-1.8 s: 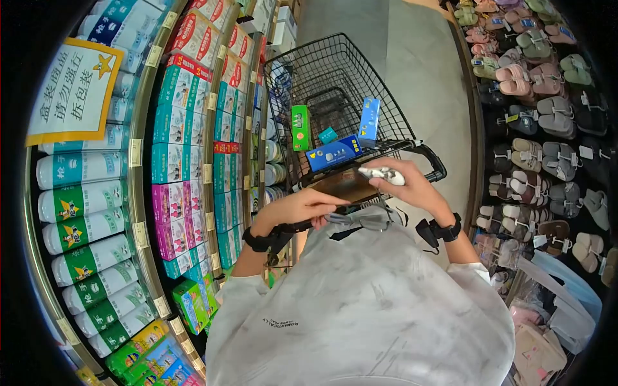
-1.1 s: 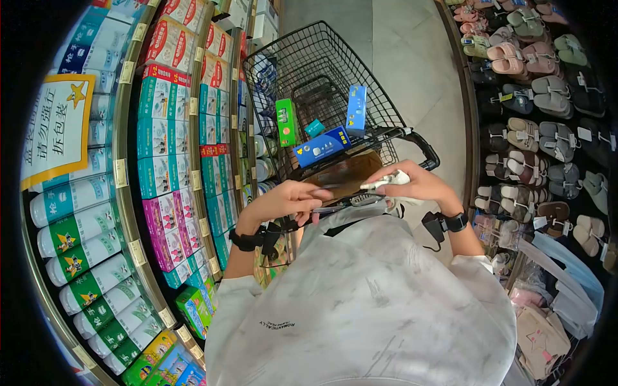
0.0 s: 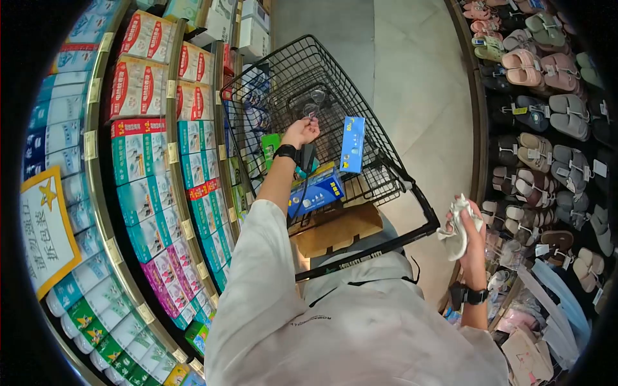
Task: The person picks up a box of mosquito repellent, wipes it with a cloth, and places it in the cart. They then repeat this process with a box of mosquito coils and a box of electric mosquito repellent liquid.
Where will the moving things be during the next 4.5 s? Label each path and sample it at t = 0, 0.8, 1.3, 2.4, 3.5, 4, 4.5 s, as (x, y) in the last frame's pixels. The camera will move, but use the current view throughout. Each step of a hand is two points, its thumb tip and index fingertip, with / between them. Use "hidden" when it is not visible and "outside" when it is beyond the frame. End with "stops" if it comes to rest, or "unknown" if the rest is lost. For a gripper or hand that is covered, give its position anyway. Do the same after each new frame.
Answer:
white wiping cloth: (458, 230) (455, 219) (437, 225) (303, 261) (306, 263) (298, 268) (276, 273)
purple mosquito repellent liquid box: (174, 300) (174, 300) hidden (168, 295) (202, 319) (195, 343) (221, 338)
left hand: (307, 119)/(309, 117) (300, 123)/(300, 125) (306, 120)/(309, 115) (176, 312)/(164, 313) (195, 338)/(187, 335) (204, 367)/(191, 370) (196, 356)/(191, 350)
right hand: (465, 209)/(457, 197) (462, 200)/(455, 190) (444, 206)/(438, 191) (301, 251)/(296, 237) (305, 250)/(296, 240) (297, 258)/(285, 240) (282, 279)/(274, 253)

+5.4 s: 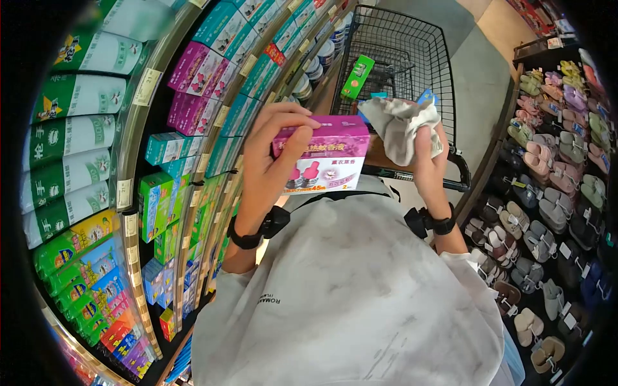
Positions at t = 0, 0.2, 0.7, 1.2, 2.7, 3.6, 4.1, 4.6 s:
white wiping cloth: (403, 127) (400, 130) (375, 143) (373, 139) (393, 137) (378, 134) (393, 104) (387, 116)
purple mosquito repellent liquid box: (322, 154) (322, 155) (330, 152) (324, 150) (338, 148) (329, 130) (343, 124) (325, 108)
left hand: (307, 129)/(312, 125) (308, 127)/(311, 122) (328, 149)/(335, 123) (313, 148)/(321, 123) (339, 131)/(338, 106) (329, 142)/(328, 97) (334, 128)/(310, 87) (311, 109)/(302, 85)
right hand: (418, 126)/(408, 109) (421, 127)/(405, 110) (350, 167)/(349, 137) (347, 161)/(348, 127) (365, 149)/(364, 122) (362, 149)/(365, 103) (370, 114)/(369, 99) (361, 128)/(360, 108)

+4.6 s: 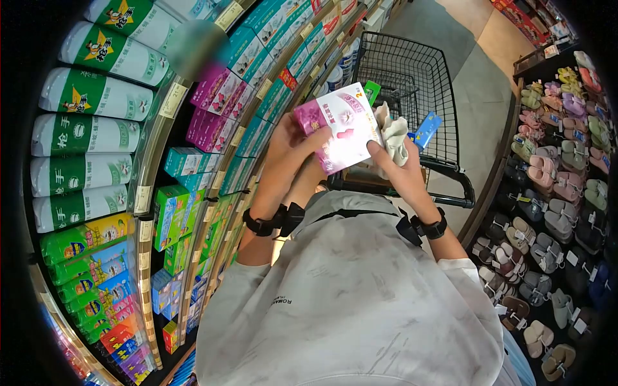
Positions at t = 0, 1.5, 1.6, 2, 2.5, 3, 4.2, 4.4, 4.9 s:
white wiping cloth: (392, 135) (371, 148) (368, 157) (389, 155) (379, 162) (383, 165) (375, 173) stops
purple mosquito repellent liquid box: (338, 128) (330, 131) (340, 137) (345, 148) (341, 164) (346, 167) (341, 173) (339, 174) (337, 177)
purple mosquito repellent liquid box: (218, 134) (218, 134) (218, 134) (218, 134) (218, 134) (218, 134) (214, 126) (212, 126) (210, 123)
left hand: (326, 129)/(317, 108) (344, 162)/(331, 92) (344, 165)/(339, 98) (326, 149)/(290, 98) (214, 135)/(203, 125) (211, 135)/(205, 118) (213, 130)/(196, 118) stops
right hand: (370, 146)/(369, 128) (372, 126)/(368, 120) (361, 135)/(359, 125) (369, 159)/(369, 134) (361, 180)/(355, 147) (365, 184)/(359, 152) (359, 189)/(353, 157) (357, 191)/(351, 159) unknown

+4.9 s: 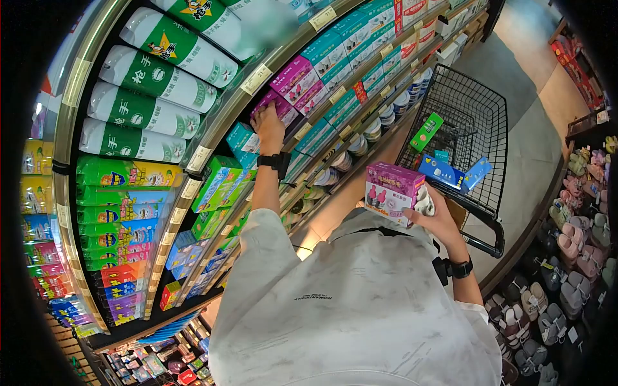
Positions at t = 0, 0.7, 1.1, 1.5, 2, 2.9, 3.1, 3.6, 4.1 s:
white wiping cloth: (422, 200) (420, 201) (416, 200) (427, 196) (436, 196) (485, 176) (474, 182) (447, 181) (443, 180)
purple mosquito repellent liquid box: (391, 193) (389, 195) (384, 194) (396, 186) (396, 185) (446, 176) (437, 182) (404, 192) (402, 196)
purple mosquito repellent liquid box: (281, 111) (274, 104) (270, 105) (275, 122) (361, 171) (391, 142) (393, 131) (423, 128) (398, 138)
left hand: (278, 121)/(272, 101) (271, 120)/(266, 92) (274, 121)/(268, 100) (271, 144)/(272, 122) (372, 180)/(379, 168) (378, 168)/(362, 117) (374, 163)/(355, 113) (398, 153)/(377, 115) (390, 187)/(388, 143)

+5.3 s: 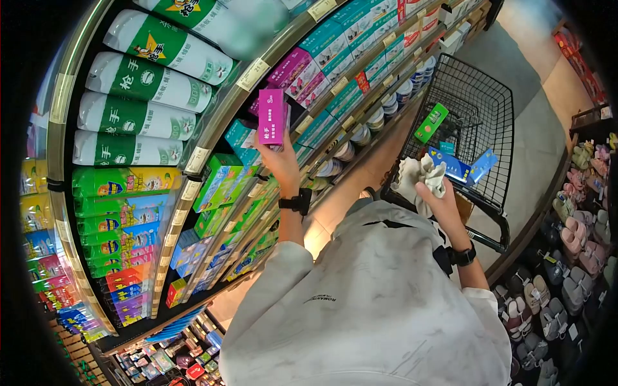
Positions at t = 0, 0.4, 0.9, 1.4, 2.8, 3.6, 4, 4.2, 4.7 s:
white wiping cloth: (420, 179) (424, 183) (414, 182) (390, 181) (384, 194) (377, 186) (396, 176) (401, 185) (414, 191)
purple mosquito repellent liquid box: (273, 118) (280, 113) (288, 136) (273, 134) (292, 116) (349, 179) (367, 169) (374, 176) (386, 183)
left hand: (287, 131)/(259, 129) (290, 127)/(266, 121) (293, 147)/(268, 138) (289, 142)/(265, 135) (293, 130)/(271, 123) (337, 211)/(334, 167) (311, 166)/(302, 143) (261, 140)/(251, 139) (262, 135)/(229, 140)
right hand: (417, 185)/(417, 175) (419, 188)/(420, 180) (407, 180)/(407, 164) (381, 183)/(380, 170) (377, 196)/(377, 189) (359, 202)/(362, 157) (373, 189)/(377, 163) (379, 196)/(382, 170) (394, 203)/(395, 173)

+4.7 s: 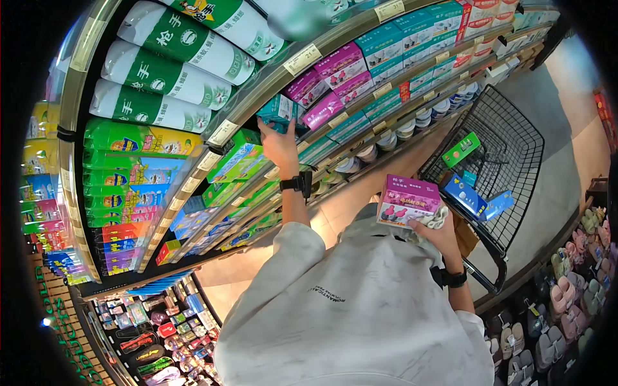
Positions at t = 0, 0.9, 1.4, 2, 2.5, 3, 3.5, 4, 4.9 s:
white wiping cloth: (433, 218) (439, 216) (427, 211) (421, 209) (341, 163) (309, 142) (304, 137) (312, 136) (320, 136)
purple mosquito repellent liquid box: (408, 203) (413, 200) (401, 198) (394, 193) (314, 165) (294, 150) (290, 144) (297, 144) (303, 142)
teal mosquito repellent box: (278, 111) (281, 109) (281, 108) (282, 108) (285, 111) hidden hidden hidden (289, 120)
left hand: (295, 121)/(260, 119) (289, 117)/(262, 112) (288, 118)/(271, 120) (285, 117)/(272, 120) (286, 120)/(275, 115) (286, 116)/(279, 110) (286, 123)/(281, 117) (289, 118)/(283, 114) (292, 125)/(282, 123)
right hand: (410, 224)/(419, 196) (416, 222)/(424, 193) (404, 220)/(411, 192) (397, 216)/(405, 189) (335, 175)/(333, 119) (319, 154)/(297, 113) (310, 146)/(290, 104) (318, 152)/(305, 106) (321, 148)/(312, 103)

